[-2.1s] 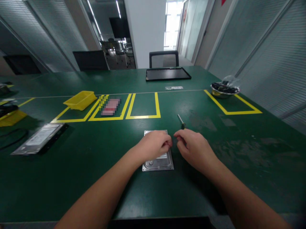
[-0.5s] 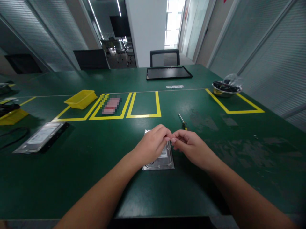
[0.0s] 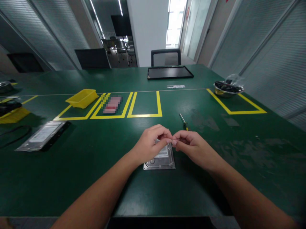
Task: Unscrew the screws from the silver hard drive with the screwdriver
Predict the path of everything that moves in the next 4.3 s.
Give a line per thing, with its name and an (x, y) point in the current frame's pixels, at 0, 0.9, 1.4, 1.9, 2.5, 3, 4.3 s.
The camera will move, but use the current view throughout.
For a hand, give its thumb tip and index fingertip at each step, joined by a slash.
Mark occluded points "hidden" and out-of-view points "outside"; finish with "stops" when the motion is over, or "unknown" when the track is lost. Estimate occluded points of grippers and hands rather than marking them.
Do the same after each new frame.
left hand: (171, 139)/(172, 141) (167, 142)/(171, 143) (168, 144)/(169, 145) (170, 142)/(170, 144) (171, 144)/(172, 142) stops

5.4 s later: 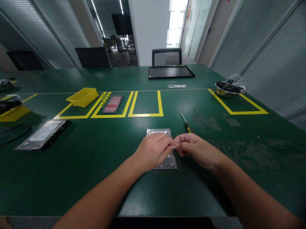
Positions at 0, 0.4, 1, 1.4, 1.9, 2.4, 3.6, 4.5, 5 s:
left hand: (174, 146)/(173, 146) (173, 147)/(173, 147) (170, 147)/(170, 147) (170, 146)/(170, 147) (170, 147)/(170, 148) (170, 147)/(171, 148) (168, 148)/(171, 149) stops
right hand: (175, 146)/(178, 150) (175, 147)/(177, 149) (173, 147)/(175, 150) (173, 146)/(174, 149) (173, 147)/(175, 150) (173, 147)/(175, 148) stops

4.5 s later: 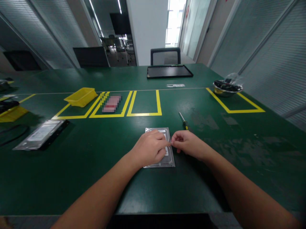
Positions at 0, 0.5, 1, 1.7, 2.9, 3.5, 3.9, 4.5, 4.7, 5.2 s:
black and yellow screwdriver: (184, 123) (184, 123) (184, 123) (184, 123) (190, 120) (194, 124) (190, 127) stops
left hand: (164, 147)/(169, 147) (164, 147)/(169, 147) (165, 147)/(169, 147) (165, 147)/(171, 146) (169, 150)/(171, 146) stops
right hand: (173, 144)/(172, 145) (173, 145)/(173, 145) (174, 145)/(173, 146) (180, 131)/(182, 133) (192, 122)/(192, 119) (208, 112)/(201, 106) (199, 118)/(196, 112) (197, 119)/(194, 113) stops

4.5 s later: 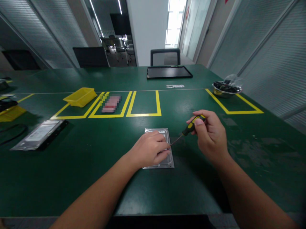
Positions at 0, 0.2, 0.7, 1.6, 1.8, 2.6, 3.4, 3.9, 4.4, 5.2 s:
black and yellow screwdriver: (189, 128) (189, 129) (189, 129) (185, 131) (180, 132) (174, 132) (171, 132) (173, 129) (174, 131) (170, 133)
right hand: (196, 120)/(193, 114) (196, 121)/(193, 114) (194, 121)/(194, 115) (189, 125)/(189, 115) (181, 124)/(182, 118) (177, 130)/(168, 124) (171, 128)/(164, 129) (177, 126)/(172, 125) (168, 122)/(177, 119) (172, 128)/(173, 130)

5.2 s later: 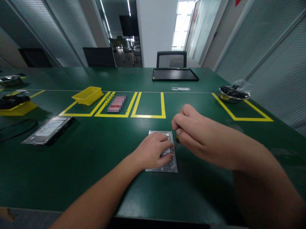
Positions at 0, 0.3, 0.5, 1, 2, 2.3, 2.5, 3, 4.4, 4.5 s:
black and yellow screwdriver: (178, 138) (179, 135) (178, 134) (182, 136) (180, 136) (182, 135) (183, 134) (181, 135) stops
right hand: (180, 134)/(181, 136) (179, 127)/(177, 128) (183, 128)/(175, 128) (184, 130)/(181, 131) (179, 128)/(187, 125) (187, 132)/(185, 132) (193, 129)/(182, 129) (187, 131)/(181, 130) (191, 129)/(178, 127) (189, 130)/(177, 128)

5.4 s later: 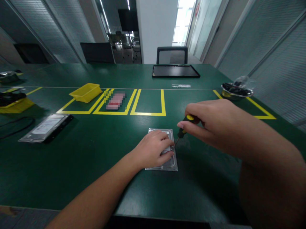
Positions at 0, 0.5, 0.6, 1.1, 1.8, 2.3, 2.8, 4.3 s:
black and yellow screwdriver: (182, 132) (182, 132) (182, 132) (182, 133) (191, 127) (189, 129) (184, 134) (184, 133)
right hand: (182, 124)/(192, 124) (180, 125)/(192, 124) (180, 126)/(192, 124) (180, 125)/(192, 122) (195, 118)/(209, 119) (193, 124)/(204, 123) (186, 128)/(195, 128) (185, 127)/(193, 126)

